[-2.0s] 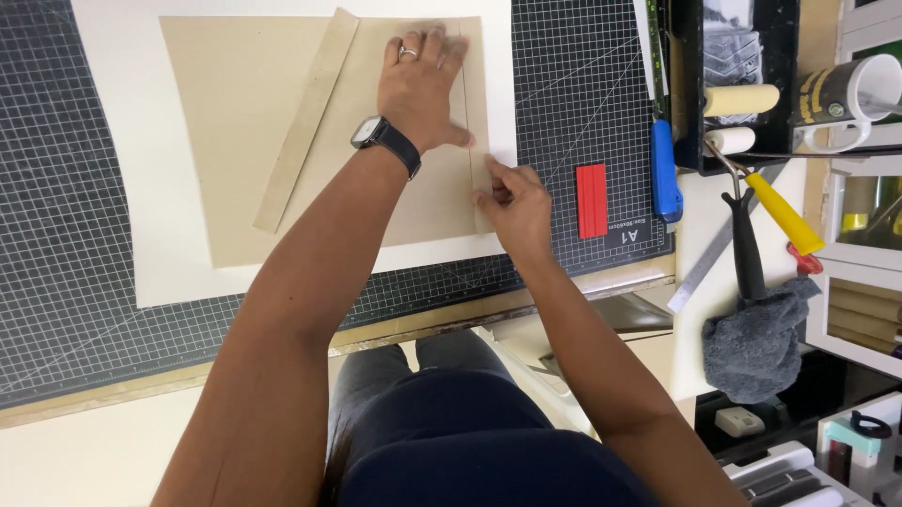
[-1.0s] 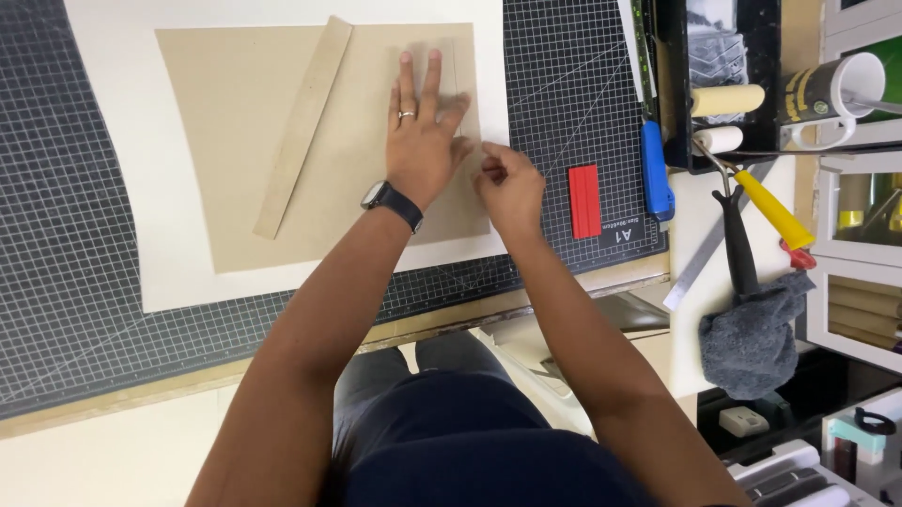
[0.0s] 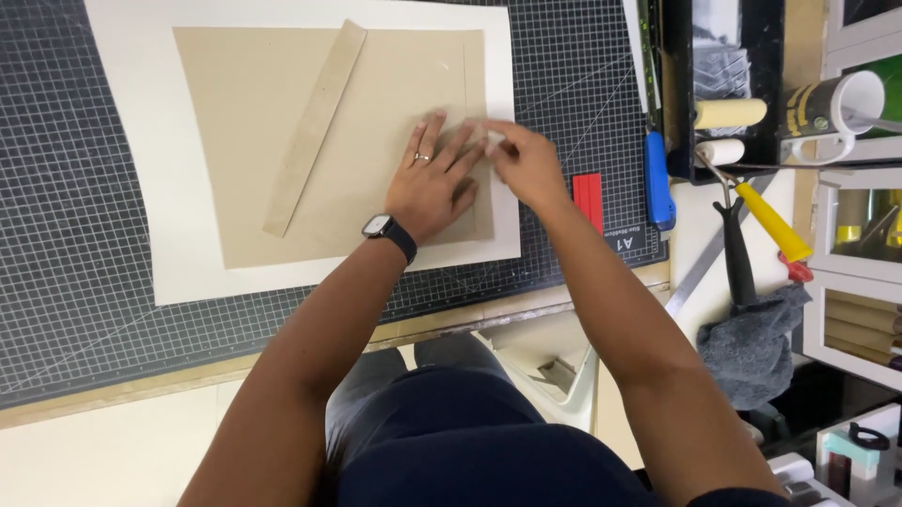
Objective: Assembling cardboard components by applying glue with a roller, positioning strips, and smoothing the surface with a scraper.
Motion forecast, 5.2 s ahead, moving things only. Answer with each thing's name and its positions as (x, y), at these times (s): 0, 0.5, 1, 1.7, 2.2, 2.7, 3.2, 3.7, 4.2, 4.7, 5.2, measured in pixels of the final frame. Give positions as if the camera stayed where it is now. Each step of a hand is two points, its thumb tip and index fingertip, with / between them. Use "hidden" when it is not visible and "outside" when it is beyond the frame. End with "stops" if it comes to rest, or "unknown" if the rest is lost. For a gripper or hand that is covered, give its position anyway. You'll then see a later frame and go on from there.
white paper sheet with cardboard panel: (327, 144) (327, 144) (327, 144) (327, 144) (327, 144) (326, 150) (320, 142) (305, 209) (267, 226) (275, 197) (284, 204)
narrow cardboard strip: (316, 128) (316, 128) (316, 128) (316, 128) (316, 128) (316, 128) (316, 128) (316, 128) (316, 128) (362, 160) (419, 163)
left hand: (477, 188)/(485, 142) (472, 185)/(482, 146) (471, 220)/(493, 199) (476, 225)/(492, 221) (475, 256)/(487, 227) (487, 257)/(490, 225) (486, 263)/(487, 230) (315, 274)/(279, 241) (138, 219)/(69, 170) (372, 182)/(308, 115) (417, 200)/(335, 138)
right hand: (493, 148)/(484, 123) (483, 87)/(464, 57) (475, 78)/(465, 31) (465, 81)/(473, 40) (465, 95)/(460, 64) (466, 131)/(462, 95) (452, 74)/(459, 31) (467, 173)/(482, 151) (392, 245)/(401, 245) (441, 224)/(438, 207) (407, 171)/(414, 155)

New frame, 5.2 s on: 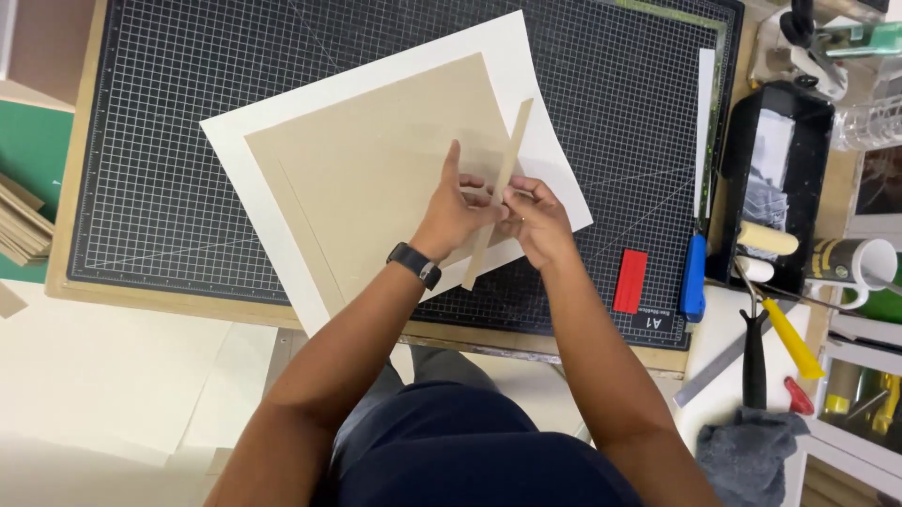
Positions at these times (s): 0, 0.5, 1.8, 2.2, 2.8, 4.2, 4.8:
narrow cardboard strip: (499, 193) (550, 151) (524, 140) (523, 139) (519, 138) (517, 138) (510, 133)
left hand: (506, 214)/(452, 146) (488, 108)/(493, 83) (482, 100)/(488, 66) (484, 100)/(488, 66) (509, 113)/(487, 68) (523, 125)/(514, 89) (471, 67)/(500, 43)
right hand: (506, 188)/(511, 179) (543, 152)/(554, 128) (513, 141)/(514, 112) (513, 144)/(514, 114) (529, 161)/(532, 135) (535, 191)/(536, 164) (537, 188)/(536, 159)

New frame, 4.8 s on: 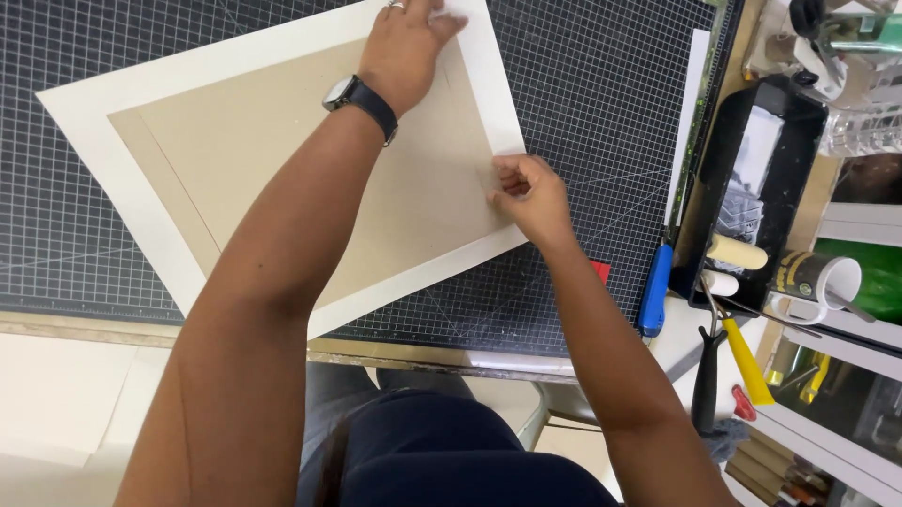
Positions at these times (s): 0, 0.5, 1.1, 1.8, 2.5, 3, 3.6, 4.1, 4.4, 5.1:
narrow cardboard strip: (471, 120) (470, 126) (503, 120) (576, 96) (553, 106) (497, 145) (485, 122) stops
left hand: (421, 40)/(457, 13) (418, 21)/outside (462, 55)/(545, 8) (546, 130)/(533, 94) (520, 128)/(520, 131) (428, 75)/(437, 46) (441, 62)/(444, 36) (441, 63)/(445, 37) (439, 66)/(444, 35) (469, 105)/(445, 44)
right hand: (492, 197)/(493, 164) (480, 199)/(495, 159) (528, 197)/(535, 152) (592, 158)/(636, 141) (544, 105)/(573, 98) (489, 133)/(494, 104) (474, 114)/(472, 87) (470, 116)/(470, 88) (468, 120)/(467, 90) (501, 187)/(506, 162)

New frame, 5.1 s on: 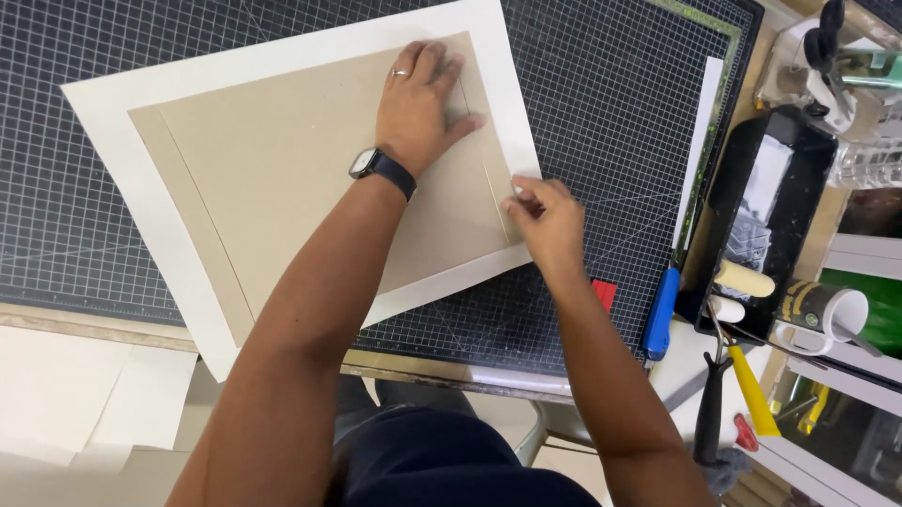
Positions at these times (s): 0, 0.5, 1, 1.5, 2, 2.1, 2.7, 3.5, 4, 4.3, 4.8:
left hand: (477, 117)/(456, 56) (477, 117)/(472, 61) (477, 114)/(471, 69) (480, 116)/(468, 71) (475, 117)/(494, 71) (478, 117)/(495, 77) (488, 145)/(492, 80) (485, 134)/(488, 88) (481, 131)/(478, 72) (481, 130)/(478, 75) (482, 224)/(501, 193)
right hand: (506, 201)/(512, 176) (501, 215)/(509, 187) (498, 215)/(506, 187) (498, 125)/(493, 107) (493, 124)/(484, 104) (488, 132)/(484, 100) (506, 229)/(515, 213) (500, 222)/(493, 201) (497, 243)/(490, 210) (499, 263)/(502, 241) (495, 265)/(500, 238)

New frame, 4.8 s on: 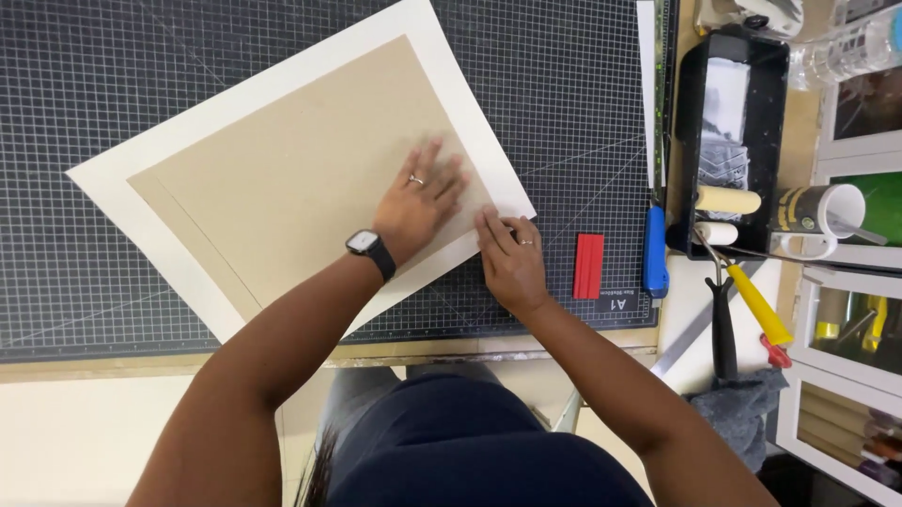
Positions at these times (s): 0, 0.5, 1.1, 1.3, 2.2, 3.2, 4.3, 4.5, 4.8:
white paper sheet with cardboard panel: (310, 186) (310, 186) (310, 186) (313, 189) (316, 192) hidden (371, 182) stops
red plastic scraper: (588, 266) (588, 266) (588, 266) (588, 266) (590, 252) (604, 263) (513, 145) (515, 95) (515, 106)
left hand: (460, 208)/(469, 176) (450, 163)/(443, 119) (463, 208)/(470, 174) (473, 243)/(480, 210) (364, 307)/(395, 280) unknown
right hand: (478, 242)/(476, 216) (482, 244)/(478, 218) (492, 239)/(482, 220) (495, 241)/(481, 222) (591, 259)/(605, 257) (596, 274)/(620, 254) (526, 142)/(520, 128) (529, 110)/(521, 95) (524, 112)/(521, 97)

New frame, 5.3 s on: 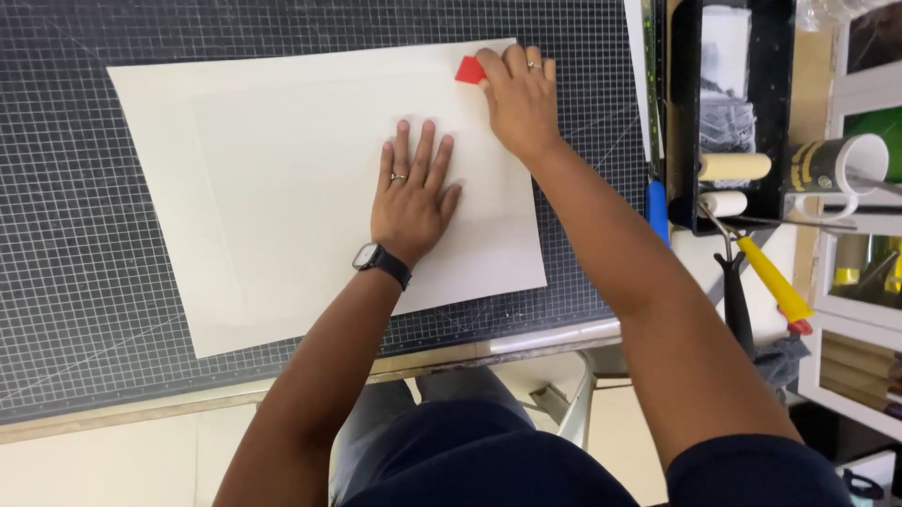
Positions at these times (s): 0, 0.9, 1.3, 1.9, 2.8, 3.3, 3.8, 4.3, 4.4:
red plastic scraper: (476, 70) (544, 237) (520, 247) (506, 141) (492, 234) (464, 58) (471, 85) (503, 254) (506, 261)
left hand: (461, 186)/(449, 137) (463, 192)/(468, 154) (492, 201)/(483, 147) (486, 202)/(480, 149) (454, 179)/(454, 137) (477, 190)/(472, 144) (461, 181)/(458, 141) stops
right hand: (488, 89)/(481, 71) (539, 255)/(551, 223) (516, 256)/(543, 231) (498, 153)/(529, 123) (511, 234)/(494, 211) (486, 58)/(465, 41) (487, 93)/(464, 66) (532, 255)/(502, 243) (536, 263)/(503, 249)

